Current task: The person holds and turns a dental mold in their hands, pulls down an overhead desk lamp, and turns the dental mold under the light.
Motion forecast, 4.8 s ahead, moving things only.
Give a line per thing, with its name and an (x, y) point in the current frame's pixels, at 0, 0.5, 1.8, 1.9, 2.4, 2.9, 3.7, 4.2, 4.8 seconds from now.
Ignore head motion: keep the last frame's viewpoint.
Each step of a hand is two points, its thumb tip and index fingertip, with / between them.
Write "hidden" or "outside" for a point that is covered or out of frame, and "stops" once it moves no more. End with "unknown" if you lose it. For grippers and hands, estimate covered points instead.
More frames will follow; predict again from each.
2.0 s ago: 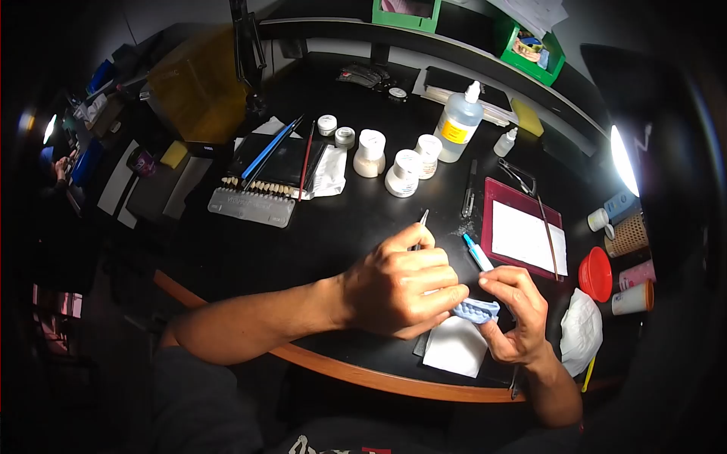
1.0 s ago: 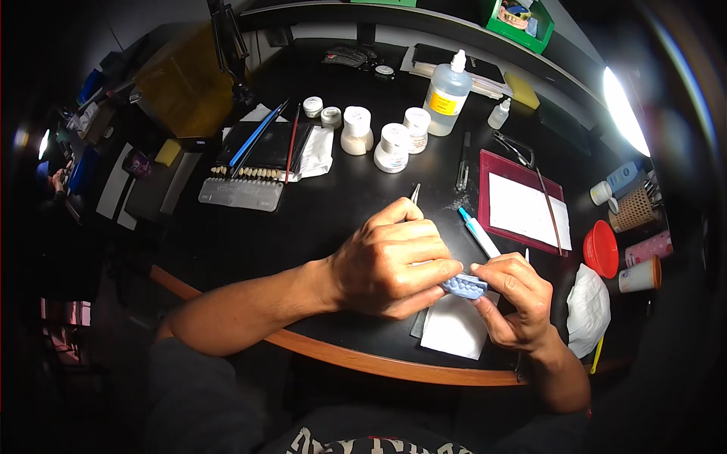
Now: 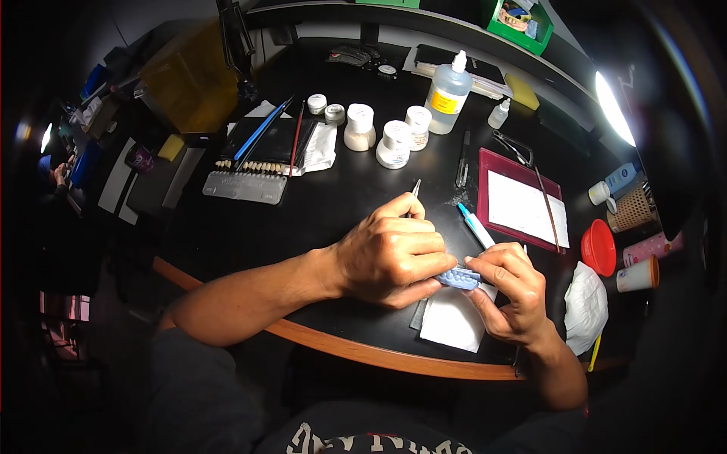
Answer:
blue dental mold: (458, 278) (458, 278) (457, 279) (458, 279) (458, 279) (462, 267) (465, 258) stops
left hand: (432, 280)/(446, 263) (431, 282)/(445, 265) (430, 281)/(447, 265) (429, 281)/(447, 265) (428, 280)/(446, 265) (434, 269)/(453, 250) (436, 263)/(456, 229) (459, 271)/(468, 240) (455, 268)/(471, 230)
right hand: (468, 292)/(470, 262) (466, 292)/(468, 263) (466, 294)/(467, 266) (466, 294)/(467, 266) (466, 294)/(468, 266) (475, 280)/(477, 256) (477, 278)/(482, 253) (474, 285)/(482, 260) (471, 288)/(480, 267)

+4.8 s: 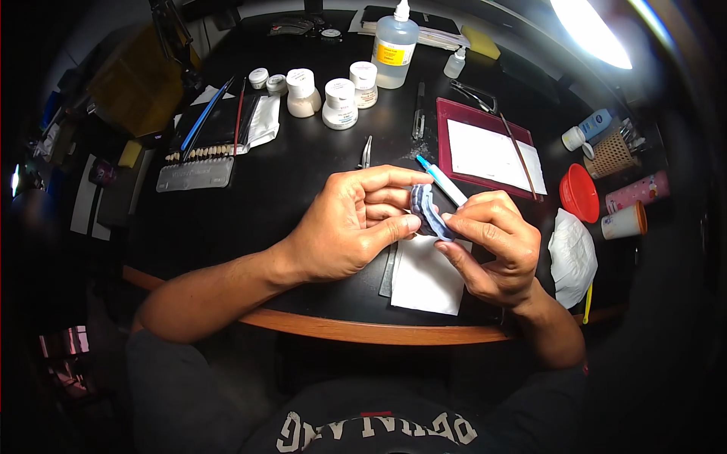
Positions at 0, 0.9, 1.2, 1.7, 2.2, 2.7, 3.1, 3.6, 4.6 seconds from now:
left hand: (416, 225)/(430, 181) (413, 229)/(424, 191) (413, 233)/(422, 200) (415, 235)/(426, 204) (415, 236)/(426, 203) (412, 235)/(422, 205) (411, 229)/(418, 195) stops
right hand: (440, 245)/(445, 220) (442, 244)/(448, 213) (442, 244)/(449, 217) (442, 245)/(449, 216) (440, 246)/(448, 214) (441, 245)/(447, 215) (445, 241)/(450, 215) (451, 232)/(455, 208) (447, 234)/(454, 209)

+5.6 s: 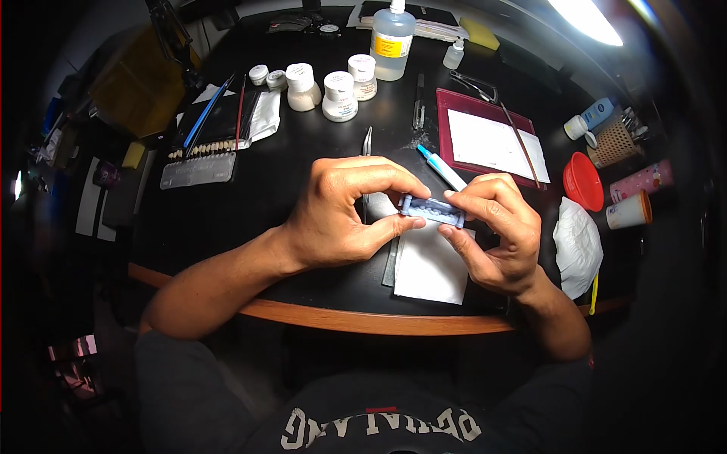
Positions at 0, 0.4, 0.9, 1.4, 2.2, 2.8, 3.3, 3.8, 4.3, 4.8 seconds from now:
left hand: (412, 223)/(421, 196) (413, 219)/(421, 186) (414, 217)/(422, 186) (418, 222)/(426, 178) (416, 228)/(429, 181) (409, 202)/(423, 178) (407, 195)/(427, 172) (417, 215)/(429, 182) (413, 200)/(406, 197) (414, 203)/(408, 202)

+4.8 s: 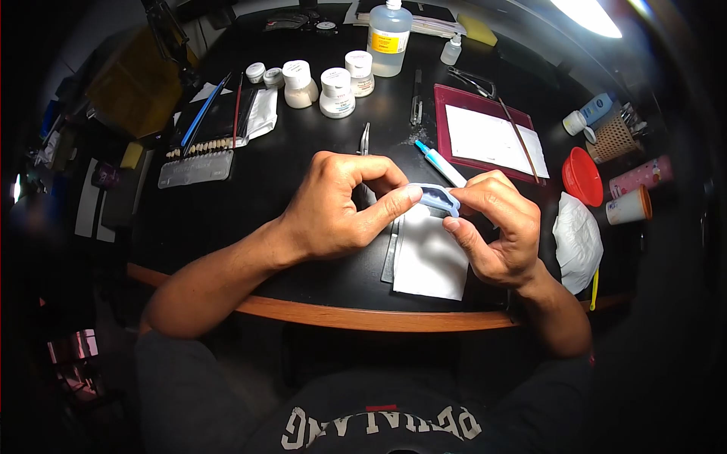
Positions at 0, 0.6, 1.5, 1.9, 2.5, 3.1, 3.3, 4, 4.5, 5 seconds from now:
left hand: (411, 198)/(405, 198) (415, 211)/(418, 191) (410, 211)/(419, 184) (410, 213)/(417, 184) (403, 198)/(405, 108) (404, 199)/(410, 109) (407, 207)/(415, 114) (404, 207)/(424, 153) (411, 206)/(405, 192) (420, 209)/(411, 189)
right hand: (442, 222)/(448, 197) (443, 221)/(449, 195) (450, 216)/(449, 193) (448, 224)/(450, 199) (463, 218)/(470, 200) (460, 214)/(460, 187) (460, 212)/(459, 187) (453, 216)/(452, 189) (445, 222)/(456, 196) (434, 241)/(443, 213)

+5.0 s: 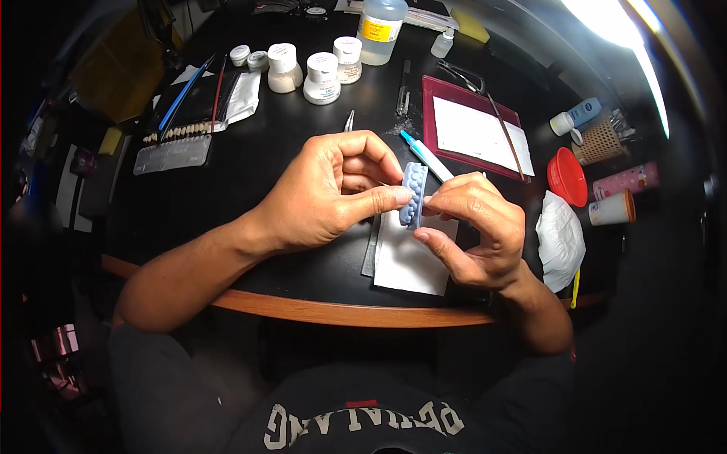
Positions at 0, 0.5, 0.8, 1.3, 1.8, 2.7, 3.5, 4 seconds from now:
blue dental mold: (413, 195) (411, 202) (417, 206) (416, 211) (428, 193) (425, 178) (423, 179) (431, 191)
left hand: (405, 200)/(396, 179) (405, 205)/(401, 186) (407, 216)/(405, 187) (408, 223)/(403, 191) (415, 231)/(417, 194) (390, 187)/(414, 161) (388, 186)/(404, 158) (394, 199)/(407, 171)
right hand: (418, 234)/(429, 205) (409, 243)/(435, 178) (409, 246)/(430, 192) (409, 250)/(426, 190) (413, 232)/(439, 162) (431, 202)/(442, 159) (428, 205)/(436, 176) (420, 219)/(437, 204)

